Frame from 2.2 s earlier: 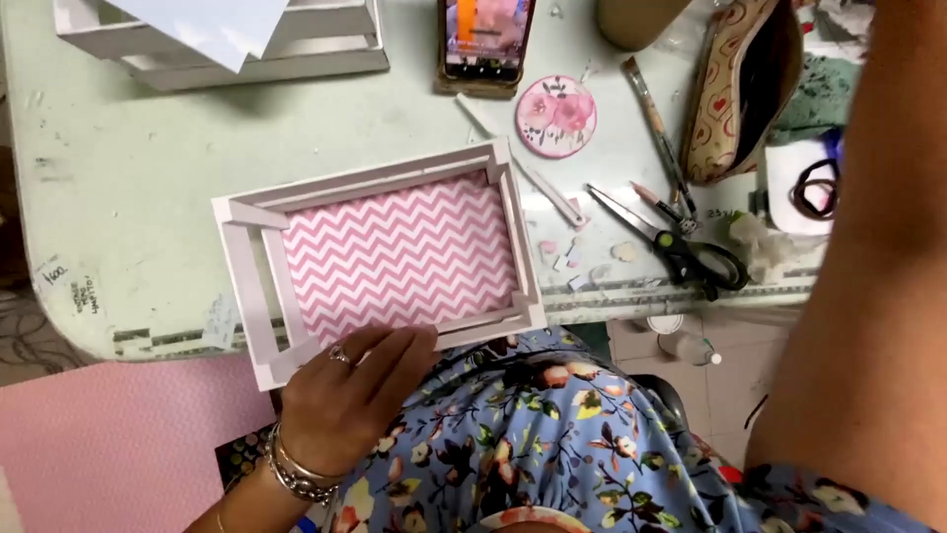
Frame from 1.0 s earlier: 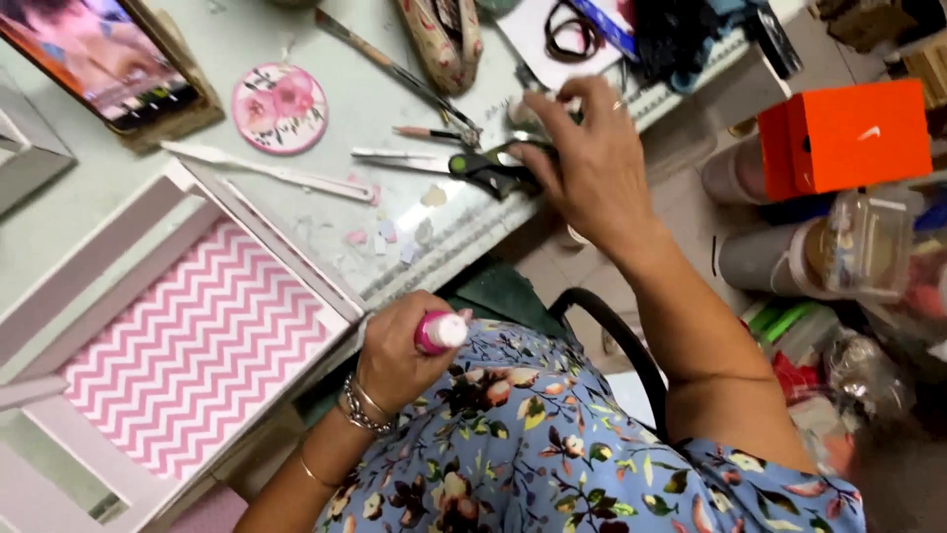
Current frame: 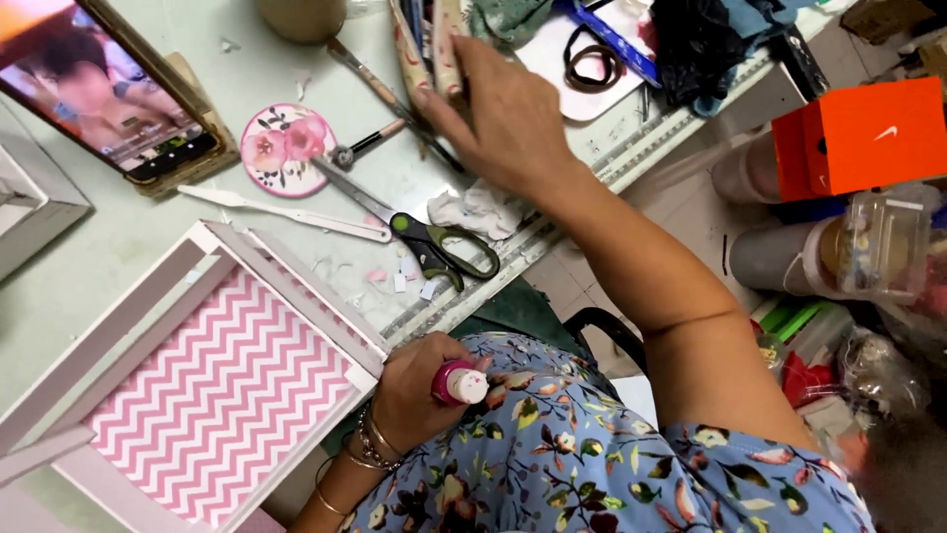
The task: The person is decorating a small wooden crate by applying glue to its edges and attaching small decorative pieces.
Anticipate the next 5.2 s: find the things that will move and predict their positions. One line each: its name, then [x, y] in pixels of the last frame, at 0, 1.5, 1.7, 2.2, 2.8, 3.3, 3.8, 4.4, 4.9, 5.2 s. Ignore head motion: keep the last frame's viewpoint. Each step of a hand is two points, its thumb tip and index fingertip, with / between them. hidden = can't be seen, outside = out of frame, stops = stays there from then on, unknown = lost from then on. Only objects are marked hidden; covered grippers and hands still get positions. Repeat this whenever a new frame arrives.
magenta bottle with white cap: [459, 385] [461, 384] [461, 385] [462, 386] [475, 376] [465, 382] [470, 384] [462, 408] [490, 353] [506, 322]
heart-patterned pencil case: [429, 47] [378, 73] stops
brown hair tie: [593, 67] [583, 44] [577, 48] [574, 61] [574, 61] [568, 67] [430, 86] [324, 105] stops
white plastic palette tray: [589, 67] [584, 45] [576, 48] [583, 71] [548, 40] [560, 73] stops
long paintbrush: [391, 101] [386, 144] stops
short pink-handled craft tool: [370, 141] [350, 150] stops
left hand: [492, 374]/[466, 364] [490, 370]/[465, 360] [491, 372]/[464, 360] [491, 374]/[465, 363] [490, 393]/[471, 363] [485, 387]/[471, 359] [487, 392]/[467, 368] [492, 428]/[472, 390] [518, 390]/[462, 326] [481, 361]/[456, 313]
right hand: [419, 91]/[447, 52] [570, 74]/[568, 77] [562, 82]/[560, 83] [510, 174]/[499, 154] [549, 131]/[544, 112] [561, 88]/[563, 82] [421, 111]/[418, 109] [469, 262]/[462, 255] [593, 332]/[566, 296] [586, 267]/[567, 254]

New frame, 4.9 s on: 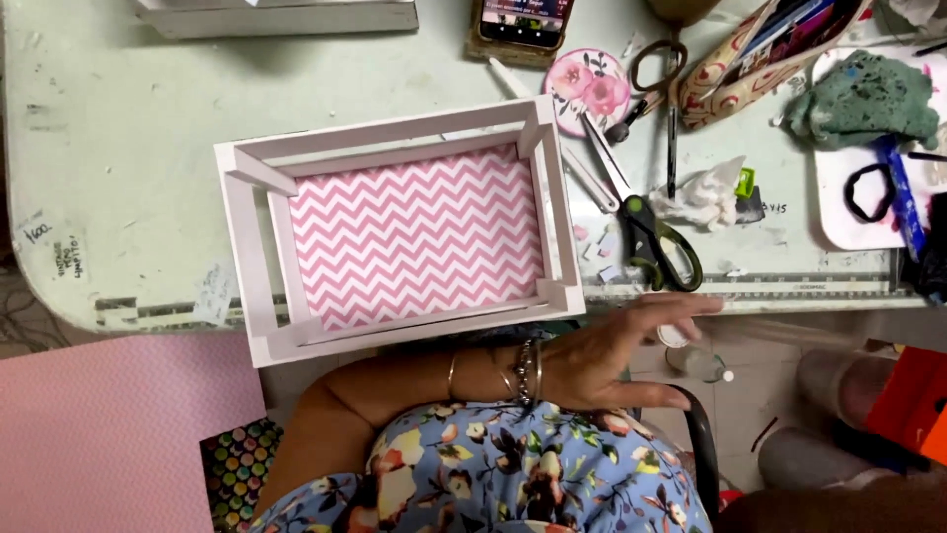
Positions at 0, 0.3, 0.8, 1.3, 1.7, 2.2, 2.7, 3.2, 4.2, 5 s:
magenta bottle with white cap: [641, 359] [665, 343] [703, 318] [703, 358] [823, 370] [733, 356] [726, 357] [723, 369] [907, 242] [896, 231]
left hand: [683, 401]/[697, 317] [661, 357]/[679, 304] [691, 321]/[704, 272] [697, 292]/[775, 275] [742, 373]/[772, 335] [719, 372]/[740, 338] [710, 342]/[730, 322] [747, 360]/[790, 347] [692, 334]/[710, 305] [676, 329]/[686, 307]
right hand: [755, 403]/[725, 358] [776, 346]/[749, 325] [775, 320]/[740, 303] [799, 396]/[821, 396] [875, 411]/[836, 377] [776, 353]/[716, 348] [762, 349]/[717, 357] [790, 357]/[739, 376] [941, 220]/[941, 234] [891, 213]/[922, 181]

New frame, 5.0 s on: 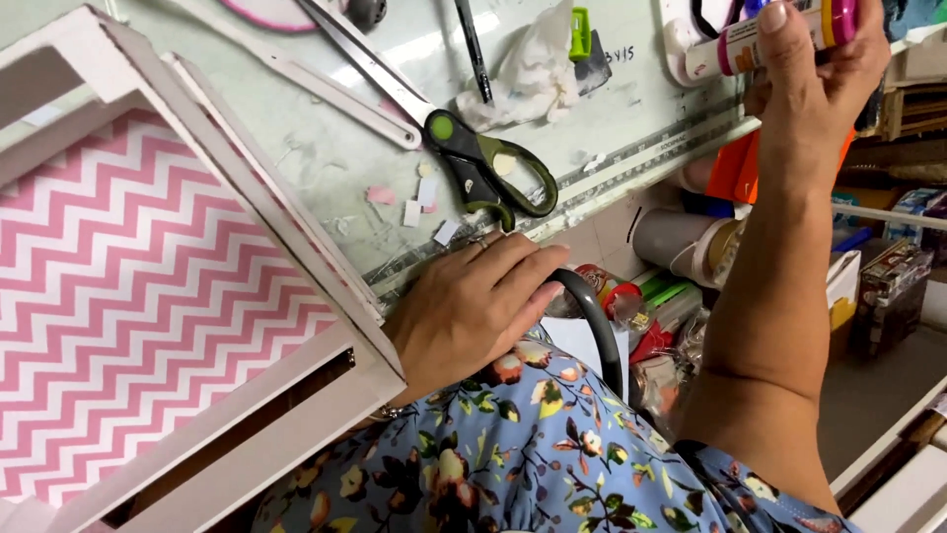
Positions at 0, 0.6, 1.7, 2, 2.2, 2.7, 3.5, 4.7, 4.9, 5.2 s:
magenta bottle with white cap: [769, 38] [775, 32] [625, 238] [658, 153] [660, 135] [636, 81] stops
small dark green sponge: hidden hidden hidden [697, 264] [702, 265] [790, 115] [726, 75] [738, 145] [740, 156] [433, 426]
left hand: [558, 288]/[563, 256] [557, 284]/[562, 257] [696, 288]/[717, 217] [742, 191]/[758, 166] [726, 162]/[756, 143] [707, 125]/[734, 80] [664, 180]/[696, 76] [659, 166]/[691, 114] [600, 332]/[651, 322] outside
right hand: [780, 28]/outside [789, 21]/outside [662, 238]/[606, 253] [693, 274]/[693, 241] [702, 274]/[707, 235] [795, 115]/[807, 105] [741, 81]/[733, 81] [726, 102]/[734, 78] [758, 193]/[729, 176] [469, 446]/[457, 434]

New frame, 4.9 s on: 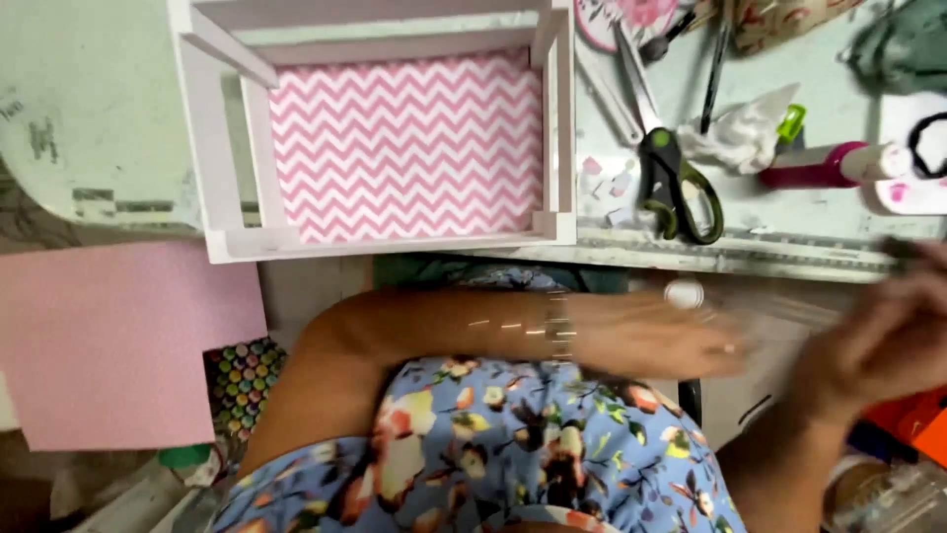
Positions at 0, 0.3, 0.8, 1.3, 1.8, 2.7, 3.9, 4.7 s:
white wooden crate with pink chevron lining: [388, 133] [388, 133] [388, 128] [384, 130] [389, 124] [425, 133] [445, 136] [454, 128]
small dark green sponge: [897, 250] [589, 233] [549, 207] [542, 190] [551, 203] [617, 117] hidden hidden
left hand: [699, 344]/[753, 354] [494, 325]/[487, 306] [492, 227]/[426, 238] [493, 231]/[426, 237] [489, 231]/[428, 230] [442, 302]/[385, 243] [427, 295]/[365, 265] [410, 269]/[360, 263]
right hand: [906, 284]/[880, 271] [603, 261]/[601, 248] [566, 241]/[553, 215] [565, 211]/[550, 197] [573, 228]/[564, 212] [620, 138]/[614, 131] [484, 232]/[472, 219] [404, 290]/[403, 287]

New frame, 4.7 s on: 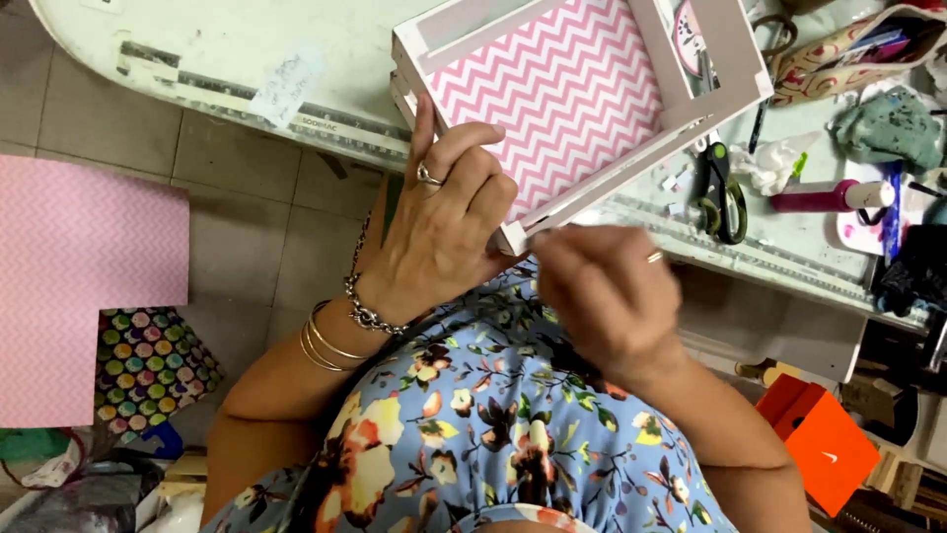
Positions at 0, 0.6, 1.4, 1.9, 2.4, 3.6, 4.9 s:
white wooden crate with pink chevron lining: [570, 96] [584, 93] [654, 104] [651, 93] [645, 93] [664, 75] [611, 80]
small dark green sponge: hidden hidden [717, 241] [687, 233] [672, 232] [723, 211] [726, 201]
left hand: [545, 218]/[499, 201] [557, 228]/[497, 199] [619, 241]/[581, 229] [636, 236]/[567, 231] [633, 228]/[567, 230] [596, 252]/[623, 232] [621, 251]/[584, 260]
right hand: [551, 236]/[559, 231] [616, 202]/[624, 198] [732, 265]/[711, 246] [701, 251]/[689, 233] [691, 258]/[669, 239] [729, 231]/[722, 221] [717, 225]/[713, 220]

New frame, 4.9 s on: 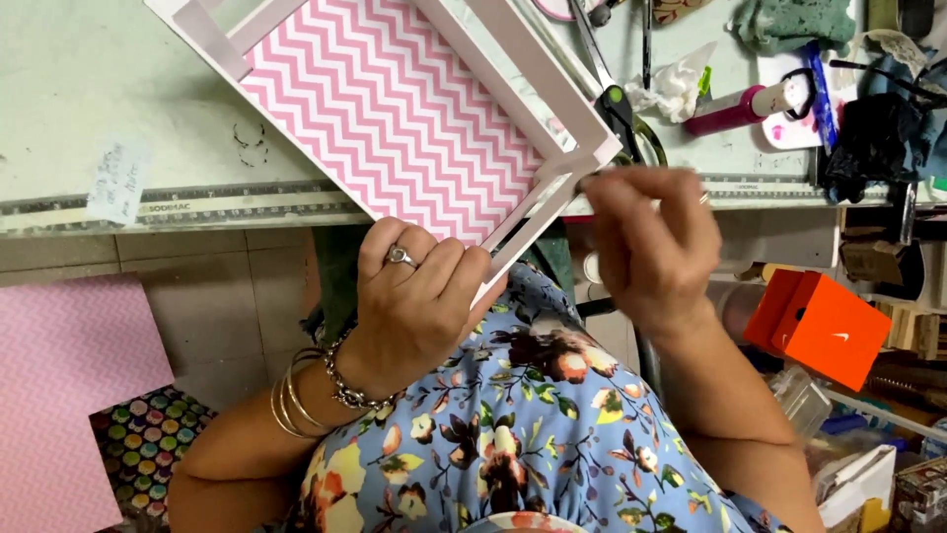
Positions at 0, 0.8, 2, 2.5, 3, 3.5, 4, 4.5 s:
white wooden crate with pink chevron lining: [392, 111] [482, 104] [422, 116] [409, 118] [422, 118] [401, 75] [346, 59] [346, 59]
magenta bottle with white cap: [743, 108] [743, 108] [743, 108] [743, 108] [743, 108] [743, 108] [743, 108] [649, 217]
small dark green sponge: [583, 184] hidden [604, 184] [680, 180] [755, 175] [829, 170] [757, 152] [757, 152]
left hand: [509, 254]/[466, 281] [533, 250]/[491, 272] [517, 254]/[480, 264] [508, 246]/[480, 246] [518, 252]/[482, 229] [484, 234]/[441, 195] [629, 364]/[662, 353] [688, 212]/[703, 148]
right hand: [583, 210]/[581, 203] [723, 184]/[725, 169] [620, 201]/[618, 185] [594, 199]/[586, 189] [547, 265]/[523, 246] [851, 180]/[848, 166] [779, 139]/[856, 108] [680, 233]/[708, 178]

